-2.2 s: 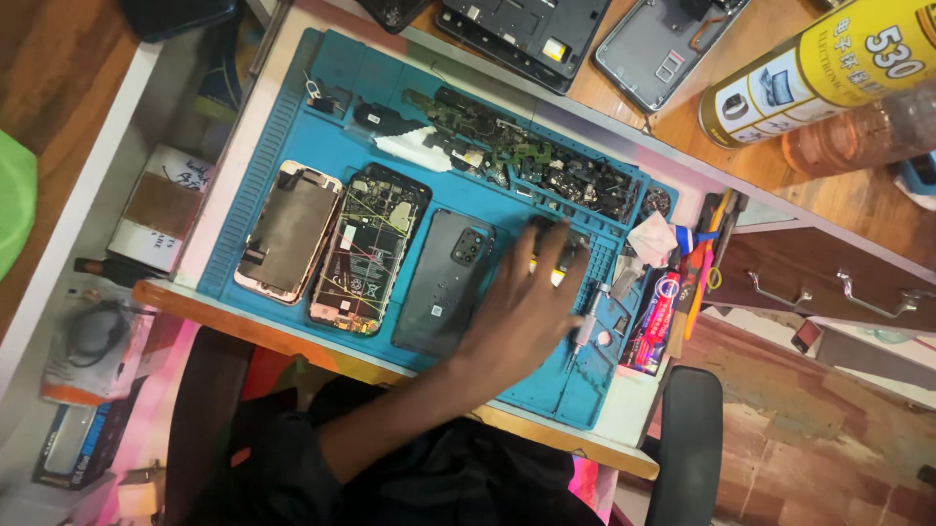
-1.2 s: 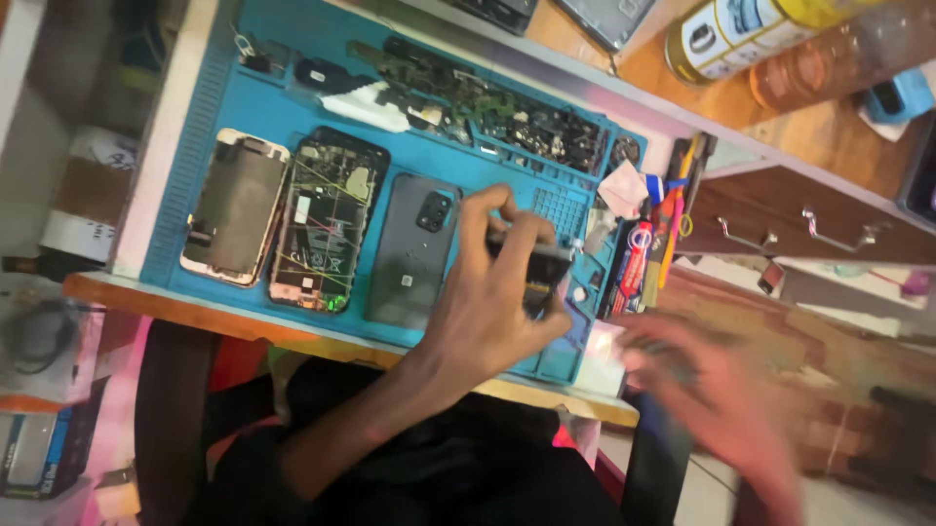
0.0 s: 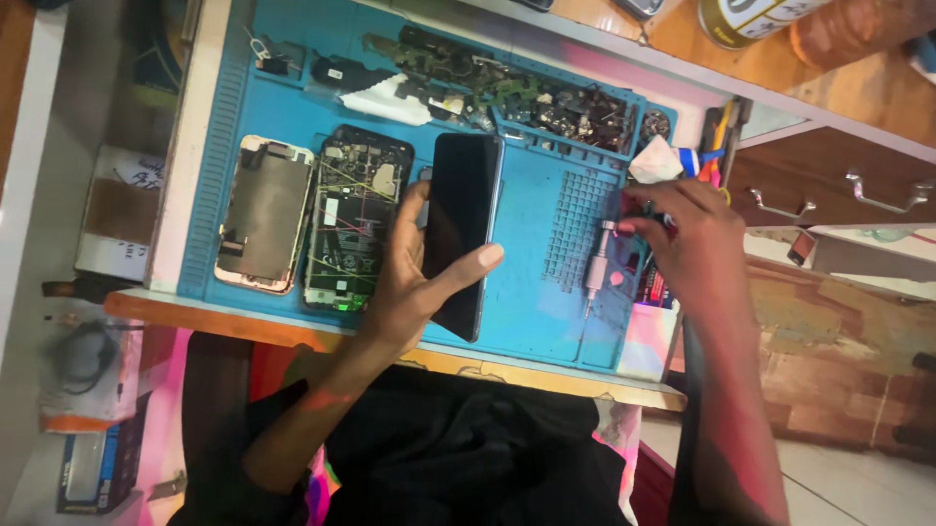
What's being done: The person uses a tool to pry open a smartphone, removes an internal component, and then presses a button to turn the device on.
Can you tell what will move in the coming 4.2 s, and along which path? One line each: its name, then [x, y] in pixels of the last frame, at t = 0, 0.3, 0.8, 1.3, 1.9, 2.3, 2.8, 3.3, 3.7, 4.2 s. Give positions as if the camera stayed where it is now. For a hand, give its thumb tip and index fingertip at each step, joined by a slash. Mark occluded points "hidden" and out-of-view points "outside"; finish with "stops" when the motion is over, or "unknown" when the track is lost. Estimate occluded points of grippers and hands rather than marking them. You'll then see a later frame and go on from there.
smartphone with black screen: [462, 234] [447, 230] [438, 228] [432, 226] [415, 214] [408, 214] [401, 219] [401, 220] [396, 228] [394, 230]
small flat metal pry tool: hidden hidden hidden [663, 197] [508, 273] [493, 287] [490, 293] [489, 293] [486, 304] [485, 312]
left hand: [490, 259]/[462, 180] [470, 245]/[445, 184] [454, 236]/[436, 184] [446, 238]/[435, 188] [455, 247]/[405, 178] [469, 251]/[402, 183] [466, 250]/[397, 172] [467, 250]/[387, 171] [466, 256]/[369, 177] [463, 260]/[379, 176]
right hand: [634, 219]/[631, 187] [634, 227]/[630, 189] [628, 235]/[628, 216] [664, 190]/[663, 191] [515, 272]/[490, 270] [506, 289]/[496, 270] [505, 297]/[501, 284] [505, 299]/[503, 290] [498, 308]/[498, 303] [499, 311]/[494, 301]

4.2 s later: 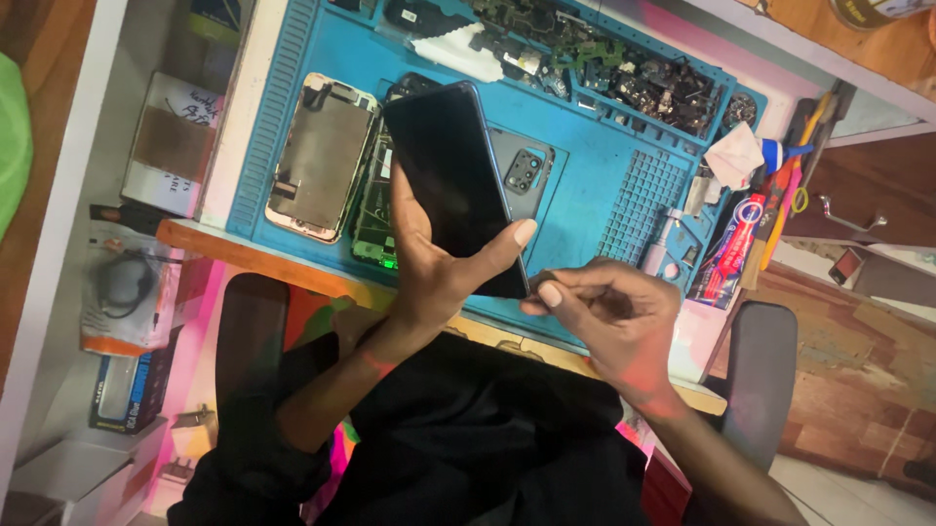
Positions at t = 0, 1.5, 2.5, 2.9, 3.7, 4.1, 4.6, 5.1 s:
smartphone with black screen: [455, 187] [441, 213] [461, 189] [453, 186] [407, 168] [409, 168] [422, 167] [435, 185]
small flat metal pry tool: [532, 288] [539, 276] [580, 232] [580, 232] [580, 232] [575, 233] [576, 242] [559, 248]
left hand: [525, 229]/[445, 125] [526, 248]/[378, 160] [519, 223]/[459, 148] [507, 217]/[443, 146] [473, 185]/[417, 131] [443, 193]/[388, 119] [461, 223]/[409, 124] [485, 226]/[436, 120]
right hand: [551, 289]/[547, 278] [535, 290]/[546, 291] [521, 278]/[517, 254] [523, 274]/[512, 250] [519, 260]/[518, 232] [565, 250]/[583, 219] [586, 248]/[593, 232] [557, 281]/[558, 247]

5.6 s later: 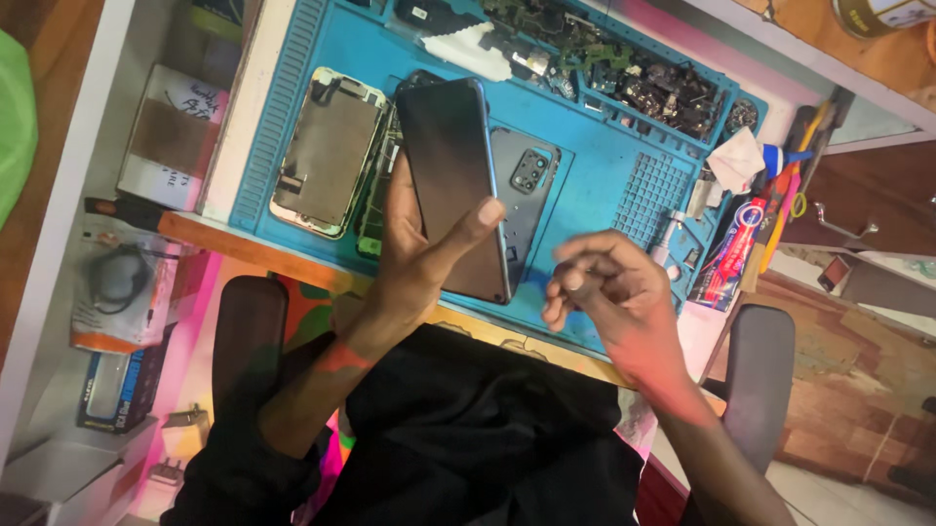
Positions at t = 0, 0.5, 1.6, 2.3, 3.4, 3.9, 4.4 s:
smartphone with black screen: [453, 187] [471, 189] [486, 196] [483, 201] [479, 209] [472, 239] [463, 259]
small flat metal pry tool: [567, 273] [536, 275] [533, 274] [534, 272] [526, 291] [536, 322] [551, 338]
left hand: [495, 210]/[462, 134] [520, 219]/[478, 136] [534, 222]/[477, 145] [522, 218]/[486, 145] [504, 208]/[497, 165] [502, 252]/[484, 197] [508, 284]/[472, 227]
right hand: [566, 274]/[563, 258] [552, 280]/[549, 256] [536, 281]/[547, 275] [541, 281]/[542, 271] [534, 299]/[535, 287] [536, 323]/[558, 312] [550, 342]/[569, 326]

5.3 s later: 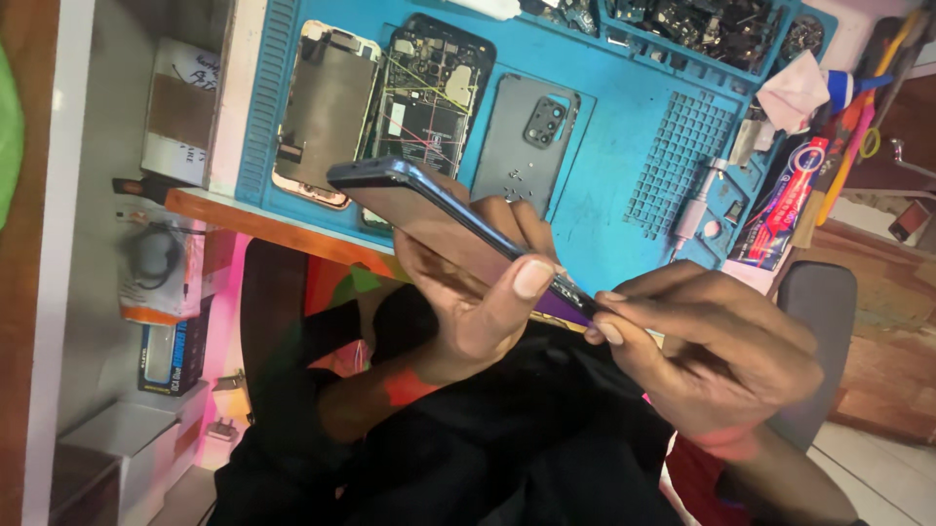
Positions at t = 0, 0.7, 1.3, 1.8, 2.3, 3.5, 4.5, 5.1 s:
smartphone with black screen: [465, 241] [483, 256] [490, 264] [526, 189] [549, 200] [555, 224] stops
small flat metal pry tool: [600, 313] [620, 320] [628, 315] [603, 232] [619, 220] [615, 244] [624, 229] [671, 208]
left hand: [538, 264]/[459, 204] [574, 276]/[460, 207] [496, 286]/[490, 212] [548, 180]/[532, 146] [591, 206]/[561, 161] [573, 210]/[578, 181] stops
right hand: [600, 307]/[626, 291] [619, 340]/[652, 334] [635, 321]/[660, 303] [621, 227]/[632, 200] [621, 220]/[637, 214] [627, 241]/[634, 224] [633, 226]/[637, 214] [687, 203]/[687, 188]

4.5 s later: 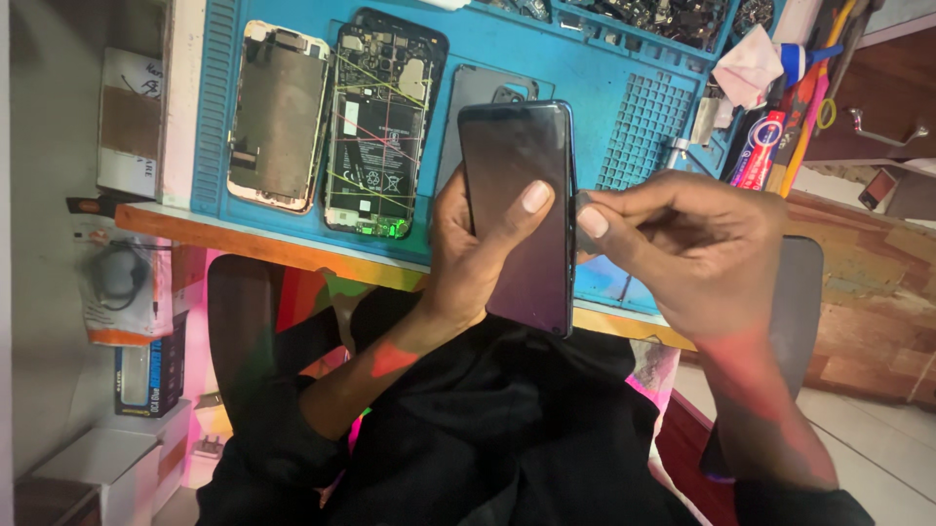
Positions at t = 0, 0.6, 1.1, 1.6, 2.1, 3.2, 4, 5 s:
smartphone with black screen: [519, 213] [518, 219] [532, 229] [549, 230] [550, 239] [549, 246] [538, 239] [441, 168]
small flat metal pry tool: [584, 219] [626, 195] [613, 200] [641, 199] [641, 222] [616, 238] hidden [561, 214]
left hand: [536, 194]/[538, 170] [539, 202]/[535, 176] [558, 225]/[558, 185] [585, 257]/[559, 194] [582, 283]/[550, 220] [542, 278]/[504, 248] [508, 272]/[489, 220] [457, 158]/[418, 96]
right hand: [592, 216]/[596, 203] [641, 189]/[640, 174] [629, 195]/[634, 190] [637, 202]/[666, 209] [649, 211]/[666, 194] [628, 253]/[638, 235] [604, 267]/[669, 240] [566, 214]/[544, 203]

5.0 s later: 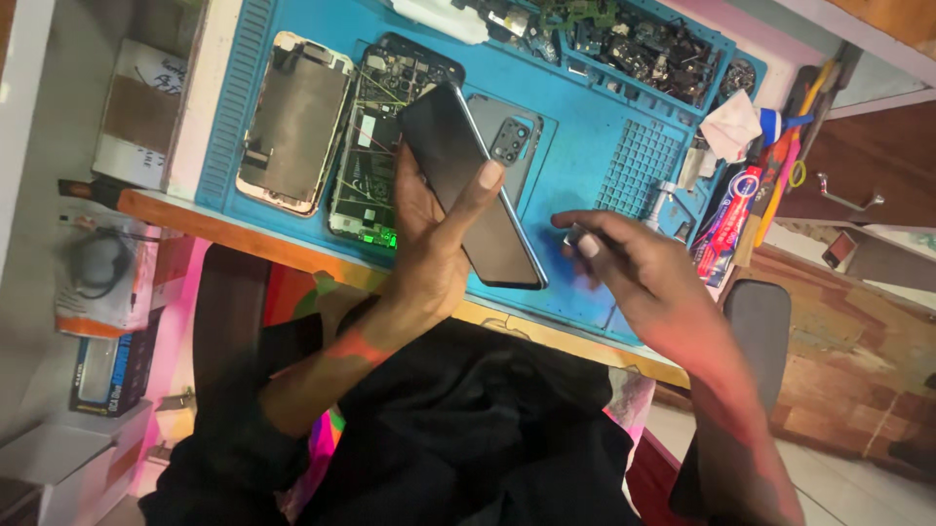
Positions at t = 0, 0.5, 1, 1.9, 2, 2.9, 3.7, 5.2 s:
smartphone with black screen: [471, 186] [480, 189] [469, 187] [490, 215] [501, 224] [518, 234] [544, 241] [452, 265]
blue phone back cover: hidden hidden hidden hidden hidden [524, 156] [544, 195] [730, 156]
small flat metal pry tool: [575, 240] [555, 249] [549, 245] [555, 241] [562, 238] [590, 233] [610, 206] hidden
left hand: [490, 178]/[454, 116] [502, 183]/[466, 126] [493, 183]/[452, 125] [516, 210]/[488, 146] [526, 220]/[497, 146] [546, 237]/[524, 165] [576, 261]/[518, 211] [400, 162]/[512, 127]
right hand: [581, 240]/[559, 228] [566, 251]/[571, 221] [559, 249]/[571, 230] [559, 238]/[574, 229] [564, 237]/[580, 229] [605, 233]/[616, 212] [615, 217]/[634, 199] [629, 223]/[617, 226]

